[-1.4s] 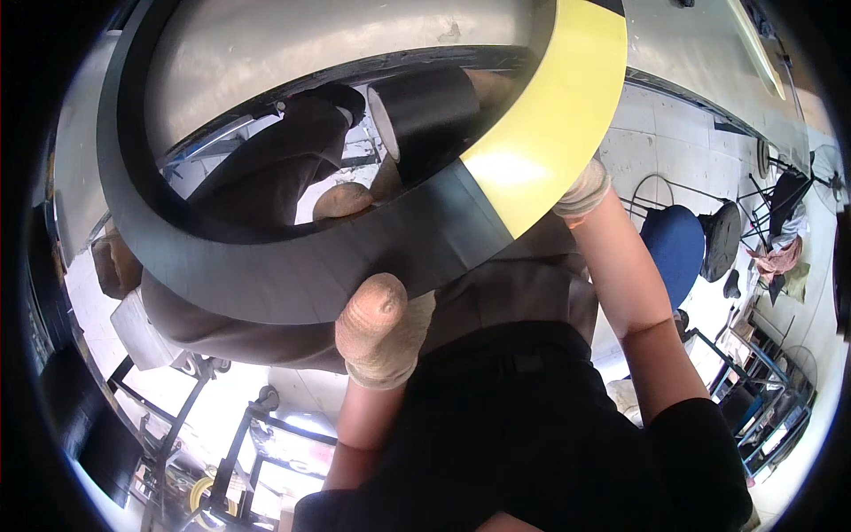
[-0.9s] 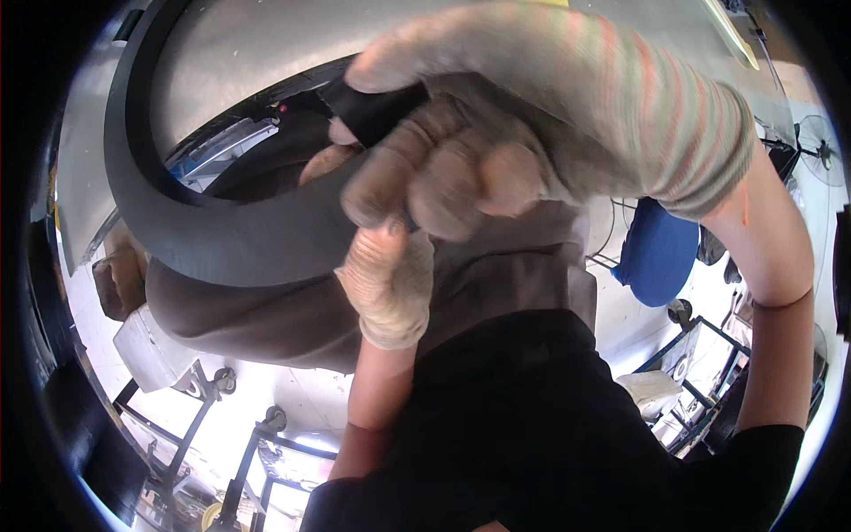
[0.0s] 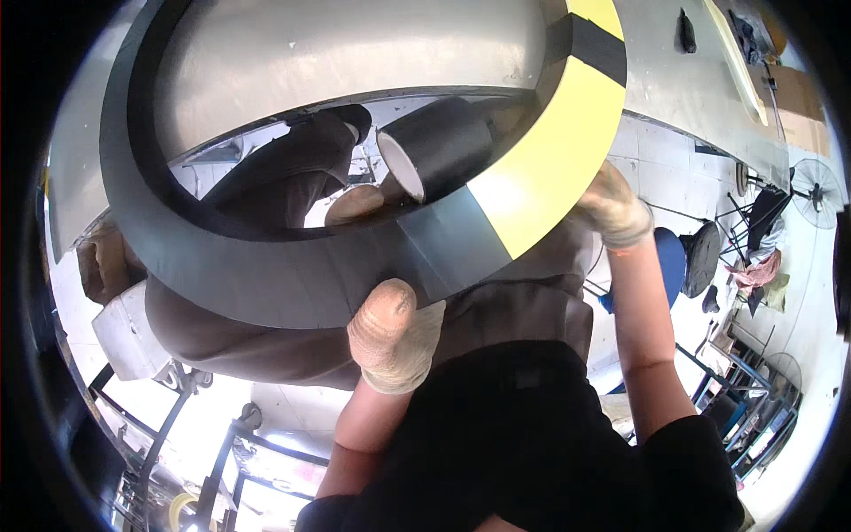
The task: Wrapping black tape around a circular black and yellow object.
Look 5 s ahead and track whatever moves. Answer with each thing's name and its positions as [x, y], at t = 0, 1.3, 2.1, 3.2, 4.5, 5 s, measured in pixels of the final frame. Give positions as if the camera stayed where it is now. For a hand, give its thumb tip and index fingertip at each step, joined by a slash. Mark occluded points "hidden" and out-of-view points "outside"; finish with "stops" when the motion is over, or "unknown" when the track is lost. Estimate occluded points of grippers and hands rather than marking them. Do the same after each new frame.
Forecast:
large black and yellow ring: [359, 266] [383, 274] [369, 244] [250, 296] [330, 263] [329, 244]
black tape roll: [436, 149] [442, 149] [506, 286] [359, 199] [402, 151] [437, 261]
left hand: [402, 303]/[370, 181] [413, 318]/[378, 191] [404, 291]/[346, 164] [311, 326]/[299, 211] [412, 265]/[374, 170] [353, 296]/[305, 181]
right hand: [569, 186]/[534, 154] [562, 166]/[516, 138] [491, 319]/[473, 294] [419, 177]/[347, 185] [526, 105]/[427, 131] [434, 282]/[439, 259]

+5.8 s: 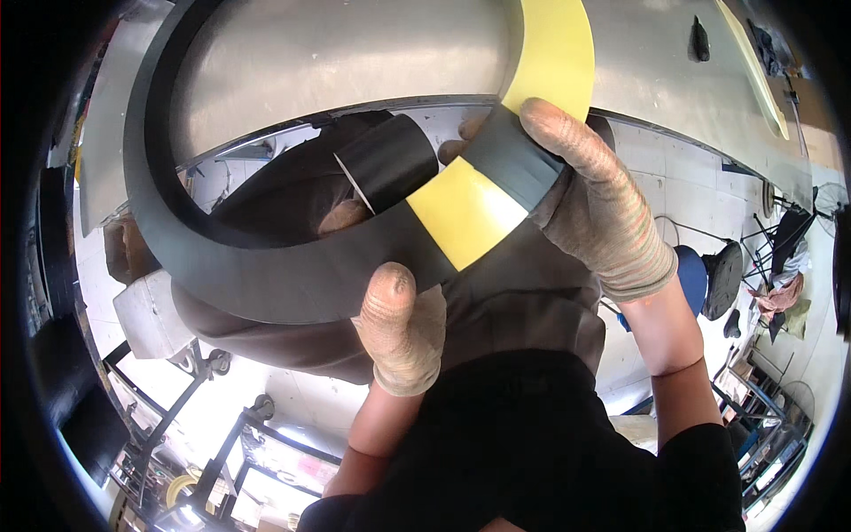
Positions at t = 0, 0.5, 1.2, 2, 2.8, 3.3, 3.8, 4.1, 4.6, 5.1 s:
large black and yellow ring: [352, 263] [401, 231] [380, 232] [413, 233] [426, 237] [428, 247] [433, 240] [411, 243] [402, 253] [336, 259]
black tape roll: [388, 162] [477, 151] [575, 316] [482, 145] [479, 149] [502, 145] [564, 295] [476, 136] [452, 161] [553, 286]
left hand: [400, 291]/[362, 192] [448, 260]/[424, 167] [440, 261]/[416, 157] [450, 264]/[419, 179] [474, 273]/[431, 151] [503, 263]/[468, 166] [488, 268]/[440, 166] [486, 270]/[435, 163] [414, 296]/[391, 201] [408, 269]/[386, 183]
right hand: [569, 124]/[505, 119] [675, 181]/[582, 216] [585, 390]/[498, 372] [650, 247]/[587, 207] [509, 192]/[495, 144] [696, 189]/[616, 162] [550, 322]/[533, 306] [519, 157]/[492, 130] [654, 251]/[594, 239] [597, 322]/[572, 254]

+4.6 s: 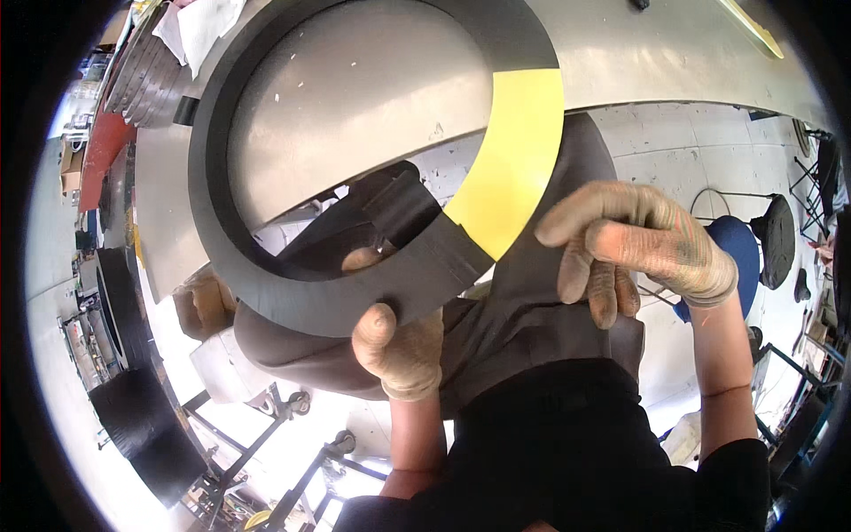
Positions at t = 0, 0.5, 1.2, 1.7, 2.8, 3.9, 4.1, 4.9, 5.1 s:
large black and yellow ring: [379, 286] [339, 297] [381, 292] [342, 294] [363, 300] [361, 306] [367, 302] [386, 299] [386, 306]
black tape roll: [403, 210] [445, 294] [417, 200] [357, 246] [372, 235] [388, 226] [387, 223] [418, 184] [432, 182]
left hand: [385, 316]/[371, 249] [385, 297]/[370, 236] [400, 321]/[390, 220] [380, 294]/[362, 208] [364, 341]/[350, 259] [371, 339]/[373, 243] [416, 321]/[393, 232] [395, 335]/[383, 249] [412, 332]/[396, 242]
right hand: [590, 239]/[545, 242] [498, 319]/[465, 265] [558, 213]/[521, 202] [417, 307]/[355, 238] [426, 229]/[427, 246] [552, 294]/[510, 279] [441, 194]/[435, 190] [458, 194]/[436, 165] [520, 201]/[489, 158]

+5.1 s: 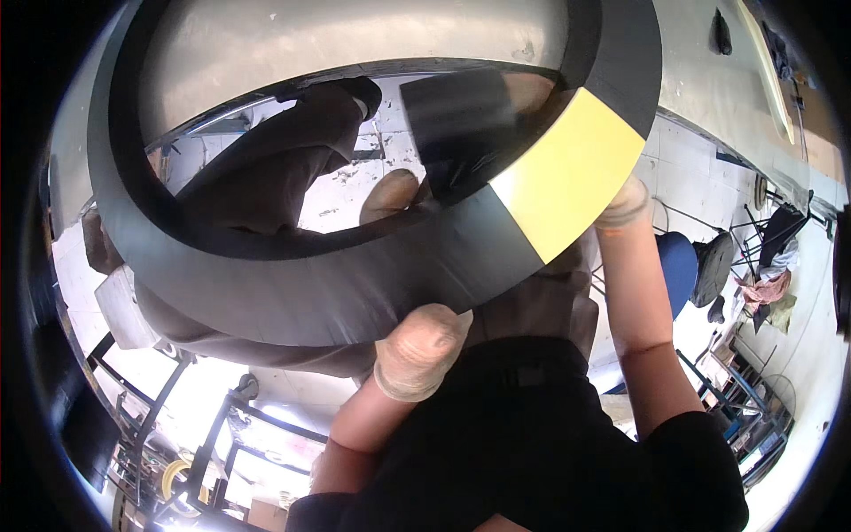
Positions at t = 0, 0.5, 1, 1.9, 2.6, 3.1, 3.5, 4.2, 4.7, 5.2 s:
large black and yellow ring: [379, 282] [332, 226] [291, 226] [323, 296] [434, 236] [393, 229] [430, 225] [423, 221] [454, 213] [430, 223]
black tape roll: [456, 113] [365, 127] [498, 312] [369, 196] [478, 143] [556, 144] [541, 136] [523, 127] [570, 311] [492, 156]
left hand: [438, 336]/[390, 181] [311, 287]/[325, 143] [262, 281]/[256, 135] [246, 376]/[265, 198] [467, 295]/[428, 123] [496, 289]/[446, 119] [480, 282]/[434, 114] [468, 265]/[429, 148] [455, 270]/[431, 130] [431, 269]/[405, 153]
right hand: [568, 175]/[544, 111] [683, 127]/[496, 115] [471, 359]/[483, 343] [649, 175]/[500, 102] [658, 239]/[580, 249] [592, 279]/[579, 49] [523, 274]/[519, 262] [731, 176]/[613, 137] [563, 350]/[546, 348] [516, 225]/[520, 173]

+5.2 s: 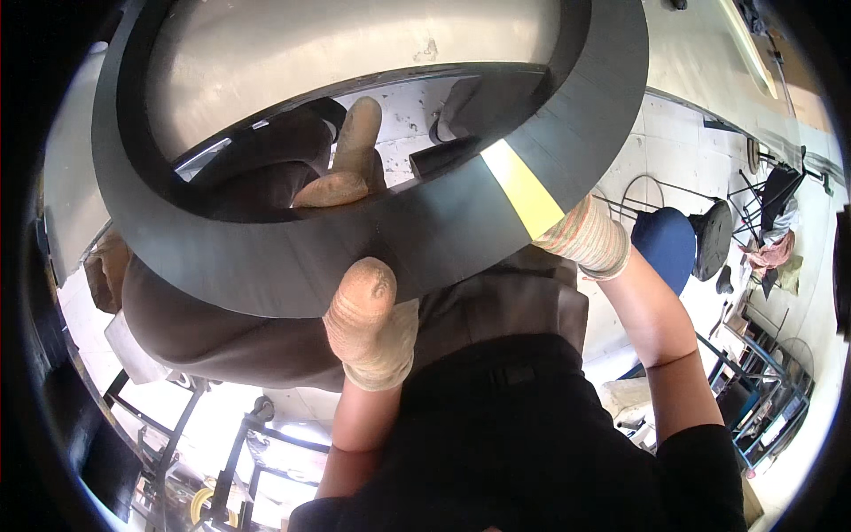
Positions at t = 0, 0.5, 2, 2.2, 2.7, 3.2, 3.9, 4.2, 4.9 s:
large black and yellow ring: [366, 237] [375, 233] [402, 292] [394, 296] [382, 297] [354, 307] [381, 260] [378, 240] [378, 240]
black tape roll: [445, 157] [429, 136] [388, 165] [396, 156] [425, 163] [455, 220] [494, 301] [499, 324] hidden
black-handled knife: [679, 4] [679, 4] [679, 4] [679, 4] [679, 4] [679, 4] [683, 274] [519, 299] [477, 283]
left hand: [362, 282]/[342, 171] [374, 278]/[338, 154] [401, 327]/[344, 186] [385, 361]/[324, 218] [479, 334]/[413, 231] [499, 279]/[497, 250] [500, 286]/[506, 247] [497, 296]/[502, 263] [497, 294]/[497, 288]
right hand: [482, 222]/[473, 170] [466, 199]/[456, 132] [440, 189]/[414, 134] [396, 193]/[370, 143] [453, 201]/[432, 152] [581, 307]/[556, 254] [723, 316]/[680, 238] [542, 345]/[544, 292] [533, 317]/[556, 296]

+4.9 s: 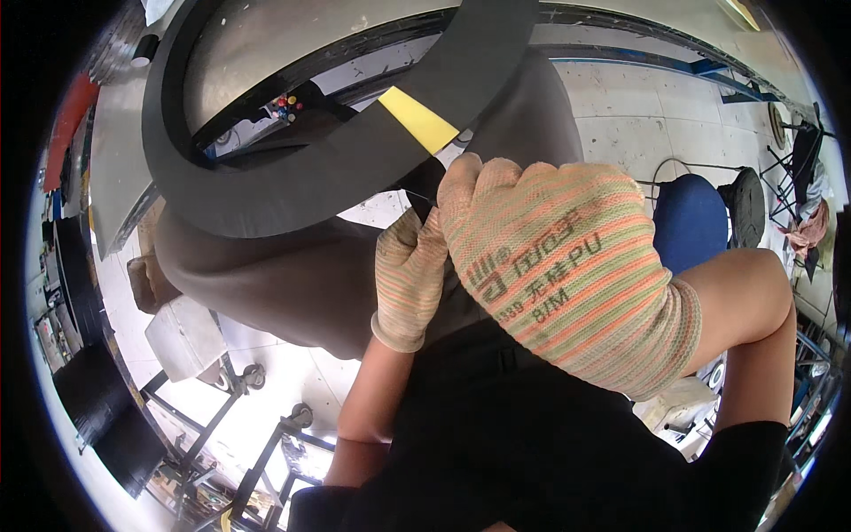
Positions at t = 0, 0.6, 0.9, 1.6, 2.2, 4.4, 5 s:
large black and yellow ring: [339, 162] [339, 162] [339, 162] [339, 162] [339, 162] [381, 133] [222, 86]
black tape roll: hidden hidden [441, 280] [437, 225] [452, 232] hidden hidden
black-handled knife: [432, 203] [426, 192] [421, 202] [510, 222] [475, 224] outside outside
left hand: [457, 216]/[464, 219] [453, 229]/[458, 205] [442, 223]/[456, 215] [424, 201]/[429, 199] [427, 215]/[425, 210] [392, 123]/[363, 55] [407, 104]/outside
right hand: [484, 224]/[497, 193] [456, 247]/[474, 216] [463, 250]/[482, 221] [495, 247]/[492, 216] [458, 251]/[464, 229] unknown

